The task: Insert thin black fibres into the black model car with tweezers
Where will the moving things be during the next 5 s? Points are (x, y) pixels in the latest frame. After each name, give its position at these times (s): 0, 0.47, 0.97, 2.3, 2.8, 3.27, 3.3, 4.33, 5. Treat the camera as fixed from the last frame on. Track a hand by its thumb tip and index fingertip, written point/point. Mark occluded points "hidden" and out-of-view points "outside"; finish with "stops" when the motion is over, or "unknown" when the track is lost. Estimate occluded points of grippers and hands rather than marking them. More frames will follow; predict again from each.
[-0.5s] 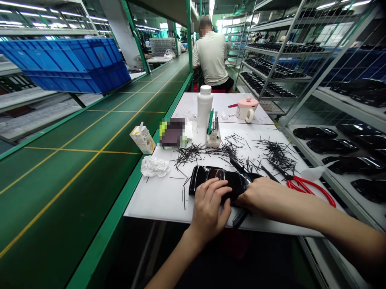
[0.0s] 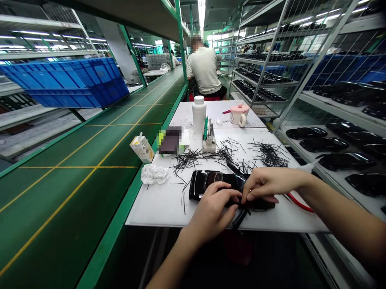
red-handled scissors: (293, 197) (293, 197) (289, 183) (268, 217) (267, 218) (269, 218) (269, 218) (299, 193) (299, 193)
small translucent glue bottle: (306, 169) (306, 169) (306, 169) (306, 169) (306, 169) (306, 169) (306, 169) (304, 169) (299, 209)
thin black fibre: (240, 203) (239, 199) hidden (231, 193) (231, 194) (232, 195) (231, 195) hidden hidden
left hand: (235, 206)/(243, 199) (234, 201)/(237, 202) (228, 196)/(225, 203) (225, 193)/(217, 202) (226, 194)/(217, 203) (226, 195)/(217, 203) (226, 195)/(217, 203) (215, 199)/(214, 211) (224, 203)/(232, 208)
right hand: (250, 200)/(244, 207) (244, 197)/(239, 203) (298, 185)/(292, 180) (274, 232)/(273, 215) (273, 232)/(271, 217) (277, 232)/(270, 216) (277, 233)/(271, 216) (298, 170)/(297, 166) (278, 205)/(272, 197)

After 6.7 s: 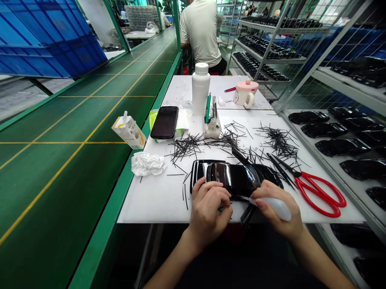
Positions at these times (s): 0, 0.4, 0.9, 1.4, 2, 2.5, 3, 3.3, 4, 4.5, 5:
small translucent glue bottle: (273, 208) (276, 209) (343, 189) (312, 158) (318, 160) stops
black tweezers: (280, 171) (280, 171) (280, 171) (280, 171) (280, 165) (314, 175) (297, 191) (296, 192) (278, 194) (277, 198) (277, 197)
left hand: (225, 200)/(227, 209) (224, 199)/(227, 210) (221, 199)/(227, 208) (218, 196)/(225, 204) (225, 196)/(231, 205) (232, 197)/(237, 202) (234, 198)/(240, 203) (234, 198)/(240, 205) (231, 192)/(232, 188) stops
right hand: (256, 200)/(253, 203) (257, 200)/(255, 204) (315, 177)/(302, 168) (307, 159)/(304, 154) (294, 176)/(289, 173) (305, 184)/(297, 173) (272, 196)/(265, 192) (269, 197)/(264, 196) (261, 199)/(260, 202) (257, 199)/(258, 204) (258, 198)/(257, 202)

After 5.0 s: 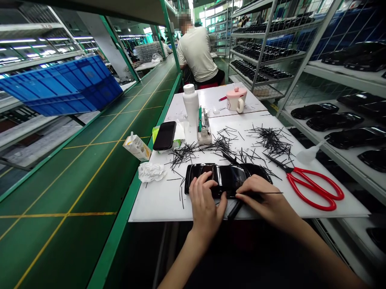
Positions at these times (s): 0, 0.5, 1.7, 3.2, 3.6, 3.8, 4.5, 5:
black tweezers: (259, 193) (259, 192) (241, 190) (254, 190) (254, 191) (258, 191) (259, 195) (246, 190)
right hand: (240, 194)/(239, 197) (240, 195)/(238, 197) (229, 192)/(229, 197) (233, 194)/(231, 197) (232, 194)/(232, 198) (235, 194)/(234, 198) (235, 196)/(234, 199) (229, 193)/(230, 198)

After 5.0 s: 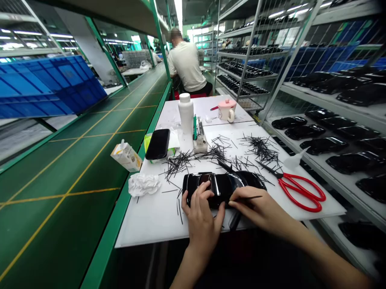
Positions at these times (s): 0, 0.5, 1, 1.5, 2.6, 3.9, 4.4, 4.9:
black model car: (224, 189) (225, 191) (225, 192) (226, 194) (224, 189) (227, 193) (231, 196) (222, 182)
black tweezers: (247, 198) (261, 169) hidden hidden (260, 175) stops
thin swab stick: hidden hidden (198, 134) (205, 119) (239, 198) hidden hidden hidden
left hand: (218, 201)/(215, 198) (216, 201)/(214, 197) (213, 203)/(212, 199) (218, 202)/(212, 196) (217, 204)/(217, 191) (192, 217)/(188, 207) (218, 210)/(203, 185) (221, 210)/(212, 180)
right hand: (233, 203)/(234, 208) (260, 176)/(268, 178) (195, 136)/(196, 134) (207, 108)/(212, 115) (248, 196)/(253, 201) (211, 143)/(209, 138) (271, 207)/(255, 186) (273, 220)/(252, 214)

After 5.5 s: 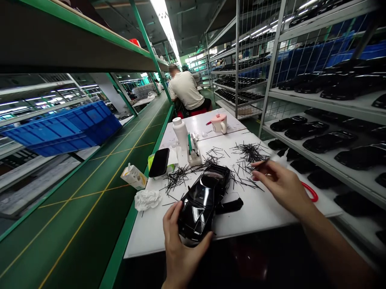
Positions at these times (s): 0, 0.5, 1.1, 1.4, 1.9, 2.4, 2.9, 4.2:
black tweezers: (261, 166) (246, 188) (246, 191) (246, 188) (241, 194) (236, 187) (236, 188) (278, 196)
left hand: (203, 227)/(181, 203) (207, 224)/(184, 201) (205, 229)/(183, 206) (205, 231)/(184, 206) (204, 232)/(185, 208) (203, 237)/(188, 208) (204, 236)/(189, 207) (203, 198)/(206, 184)
right hand: (252, 174)/(251, 170) (234, 192)/(231, 189) (233, 195)/(230, 193) (233, 194)/(231, 193) (230, 195)/(226, 199) (224, 198)/(224, 198) (225, 199)/(224, 199) (258, 195)/(252, 193)

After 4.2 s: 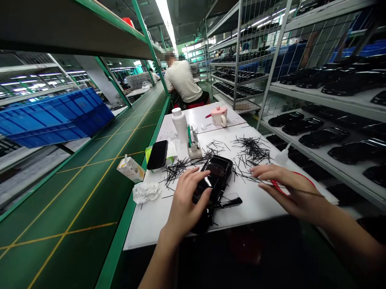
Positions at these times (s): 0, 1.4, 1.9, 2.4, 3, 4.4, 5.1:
black model car: (212, 186) (207, 191) (205, 203) stops
red-handled scissors: (286, 182) (286, 182) (286, 182) (286, 182) (286, 182) (309, 196) (295, 202)
black tweezers: (286, 185) (237, 188) (242, 181) (253, 171) stops
thin black fibre: hidden hidden (234, 181) (259, 167) (249, 167) stops
left hand: (207, 188)/(210, 174) (194, 205)/(187, 188) (222, 187)/(223, 167) (253, 173)/(253, 160) (249, 174)/(240, 167) (246, 170)/(239, 162) (246, 173)/(243, 165)
right hand: (264, 185)/(258, 183) (233, 190)/(241, 196) (250, 180)/(247, 184) (269, 174)/(266, 176) (254, 171)/(255, 174) (310, 213)/(311, 185) (298, 215)/(299, 194)

